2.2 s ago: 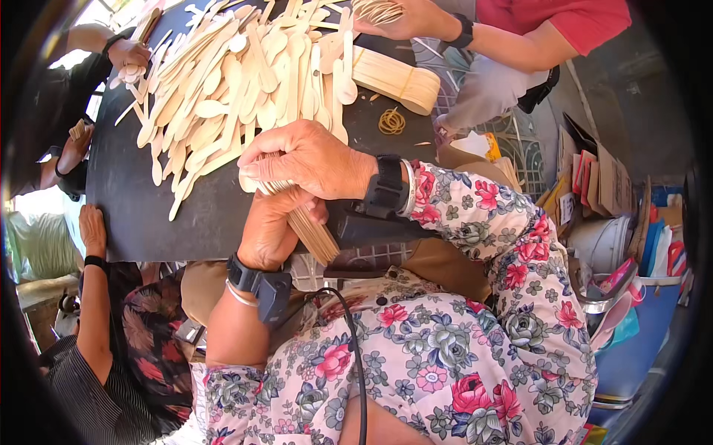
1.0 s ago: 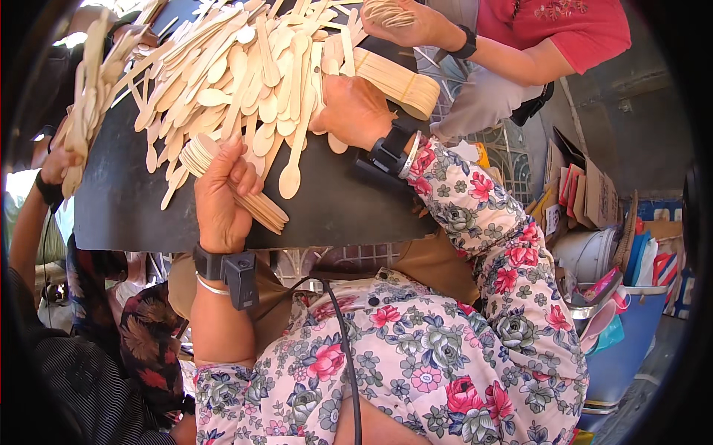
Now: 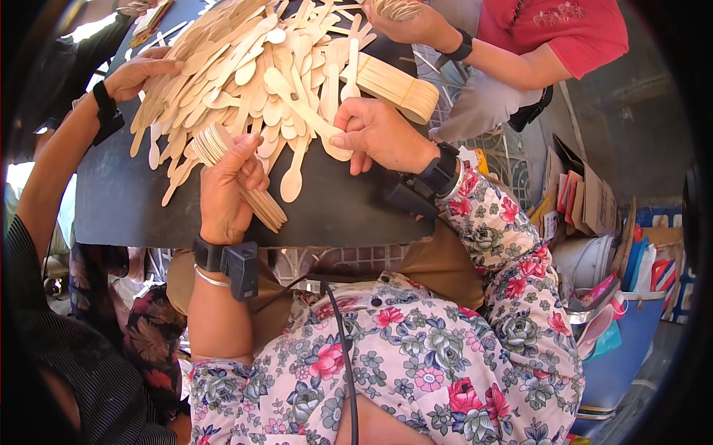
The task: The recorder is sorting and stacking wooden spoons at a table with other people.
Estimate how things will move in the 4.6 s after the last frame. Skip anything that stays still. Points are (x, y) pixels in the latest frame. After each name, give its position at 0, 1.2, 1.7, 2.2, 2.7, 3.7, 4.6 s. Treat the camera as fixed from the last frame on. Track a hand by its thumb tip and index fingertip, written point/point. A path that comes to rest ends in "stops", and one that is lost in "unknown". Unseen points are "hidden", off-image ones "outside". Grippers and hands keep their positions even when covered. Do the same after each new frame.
stack of wooden spoons: (239, 178) (234, 175) (231, 174) (234, 173) (231, 174) (241, 147) (242, 153)
wooden spoon with dark-stained handle: (303, 109) (340, 137) (341, 182) (335, 177) (340, 177) (363, 154) (372, 176)
plain wooden spoon: (316, 125) (320, 173) (320, 173) (311, 164) (314, 189) (323, 157) (311, 143)
left hand: (252, 139)/(258, 142) (238, 135)/(249, 137) (238, 138)/(250, 138) (242, 137)/(253, 140) (241, 138)/(251, 139) (258, 116)/(260, 116) (260, 122)/(264, 121)
right hand: (336, 138)/(343, 134) (375, 137)/(381, 136) (352, 175)/(351, 163) (349, 169)/(339, 161) (343, 182)/(349, 167) (363, 168)/(370, 155) (358, 132)/(344, 126)

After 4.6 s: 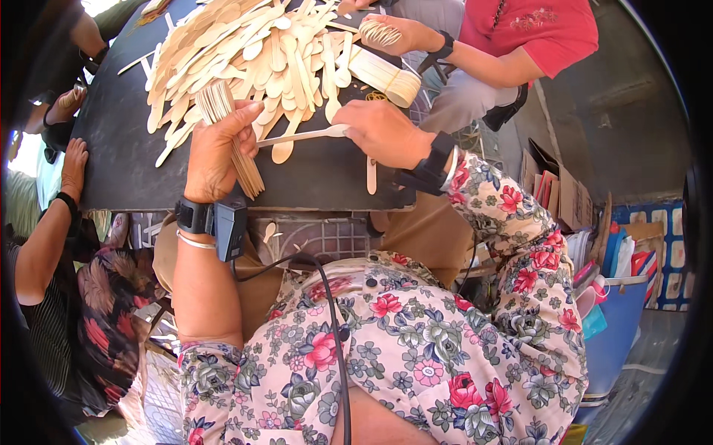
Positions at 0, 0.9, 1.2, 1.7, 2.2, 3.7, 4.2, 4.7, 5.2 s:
stack of wooden spoons: (232, 140) (252, 156) (259, 160) (262, 166) (240, 160) (257, 167) (268, 167) (238, 151) (237, 145)
plain wooden spoon: (303, 136) (296, 136) (284, 160) hidden hidden hidden hidden hidden hidden
plain wooden spoon: (330, 81) (330, 81) (330, 81) (330, 81) (324, 87) (297, 174) hidden hidden hidden
pale wooden spoon: (345, 60) (345, 60) (345, 60) (345, 60) hidden hidden hidden hidden (333, 92)
left hand: (254, 108)/(258, 108) (292, 139)/(287, 130) (294, 152)/(292, 139) (296, 155)/(300, 141) (251, 123)/(253, 132) (298, 148)/(299, 138) (292, 150)/(299, 141) (248, 121)/(256, 119) (251, 116)/(258, 115)
right hand: (351, 128)/(337, 122) (320, 106)/(307, 107) (297, 116)/(277, 107) (285, 133)/(267, 110) (332, 112)/(347, 107) (306, 118)/(294, 109) (308, 108)/(297, 100) (294, 79)/(324, 77) (321, 86)/(329, 94)

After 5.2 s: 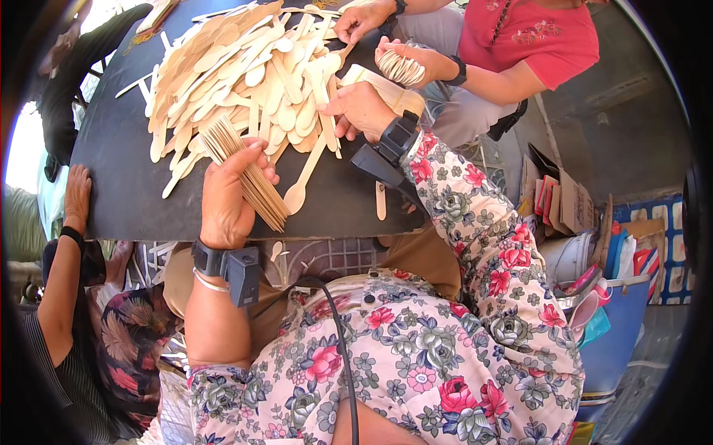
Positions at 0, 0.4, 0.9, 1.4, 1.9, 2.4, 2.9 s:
wooden spoon with dark-stained handle: (380, 189) (380, 189) (380, 189) (367, 152) (384, 147) (451, 110) (442, 130)
pale wooden spoon: (333, 117) (338, 111) (385, 144) (353, 150) (353, 148) (404, 104) (429, 122)
right hand: (322, 111)/(330, 117) (338, 101)/(339, 107) (386, 139)/(386, 143) (371, 169)/(377, 164) (376, 169)/(377, 167) (419, 125)/(421, 120) (415, 135)/(417, 139)

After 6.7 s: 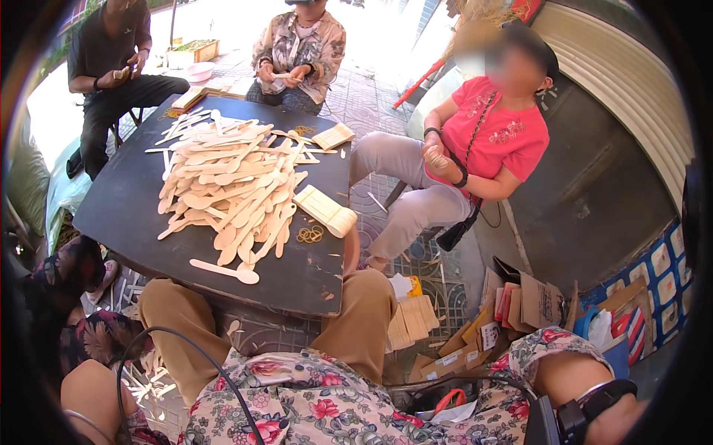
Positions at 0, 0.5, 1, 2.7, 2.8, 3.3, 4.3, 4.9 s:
stack of wooden spoons: hidden hidden (112, 377) (255, 250) (250, 244) (202, 224) (223, 226) (243, 238)
wooden spoon with knot hole: hidden hidden hidden (284, 215) (284, 215) (295, 226) (295, 231) (272, 239)
right hand: (628, 411)/(631, 405) (622, 386)/(629, 350) outside/(464, 417) (275, 237)/(275, 247) (285, 229)/(281, 241) (287, 240)/(308, 245) (297, 235)/(298, 234) (277, 232)/(276, 244)

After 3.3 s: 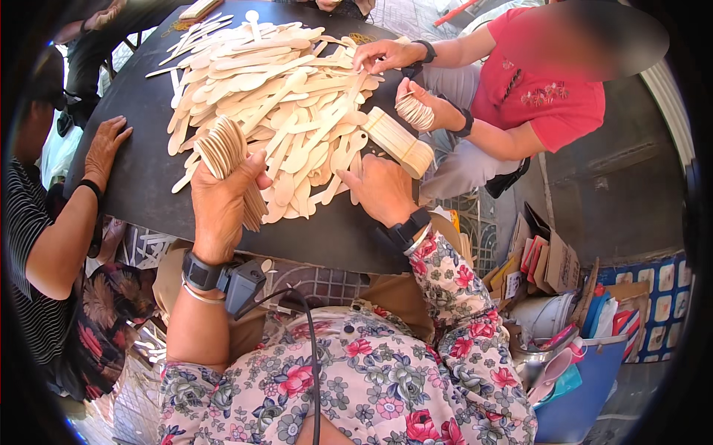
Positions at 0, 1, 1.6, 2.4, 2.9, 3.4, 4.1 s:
stack of wooden spoons: (234, 172) (264, 169) (294, 185) (285, 190) (290, 193) (284, 192) (279, 184)
wooden spoon with knot hole: (354, 158) (358, 167) (335, 185) (329, 190) (328, 190) (316, 181) (312, 177)
left hand: (260, 155)/(254, 157) (293, 158)/(289, 156) (330, 191)/(325, 184) (318, 182)/(315, 178) (313, 176)/(313, 180) (304, 168)/(307, 170) (322, 184)/(312, 183)
right hand: (344, 175)/(369, 179) (361, 171)/(362, 170) (343, 176)/(339, 190) (332, 168)/(331, 189) (330, 164)/(331, 192) (323, 154)/(326, 185) (331, 175)/(340, 196)

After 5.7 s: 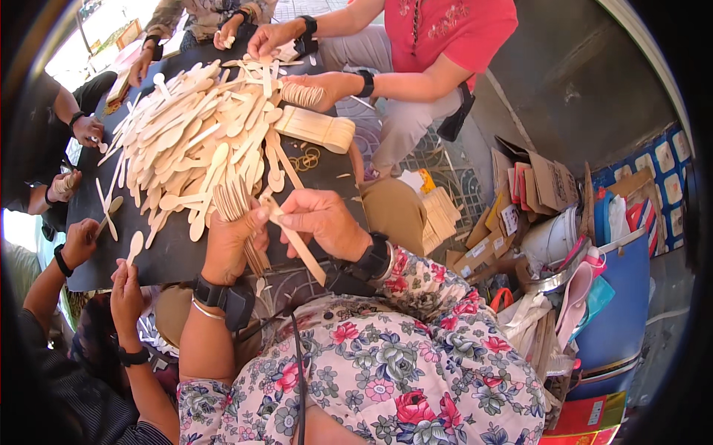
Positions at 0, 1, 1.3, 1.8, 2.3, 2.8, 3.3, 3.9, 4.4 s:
stack of wooden spoons: (242, 225) (215, 218) (217, 218) (221, 215) (214, 208) (215, 214) (209, 215) (209, 212) (200, 212)
plain wooden spoon: (285, 162) (280, 162) (276, 161) (270, 154) (237, 185) (221, 193) (217, 195) hidden hidden
left hand: (263, 211)/(259, 212) (209, 186)/(216, 195) (216, 186)/(222, 196) (225, 184)/(228, 192) (216, 186)/(226, 179) (217, 193)/(228, 186) (204, 196)/(219, 182) (198, 187)/(210, 195) (194, 189)/(207, 193)
right hand: (287, 218)/(284, 222) (300, 182)/(307, 181) (303, 183)/(308, 184) (298, 184)/(304, 185) (278, 211)/(273, 216) (267, 226)/(252, 208) (261, 213)/(258, 221) (315, 135)/(322, 131) (328, 125)/(328, 124)

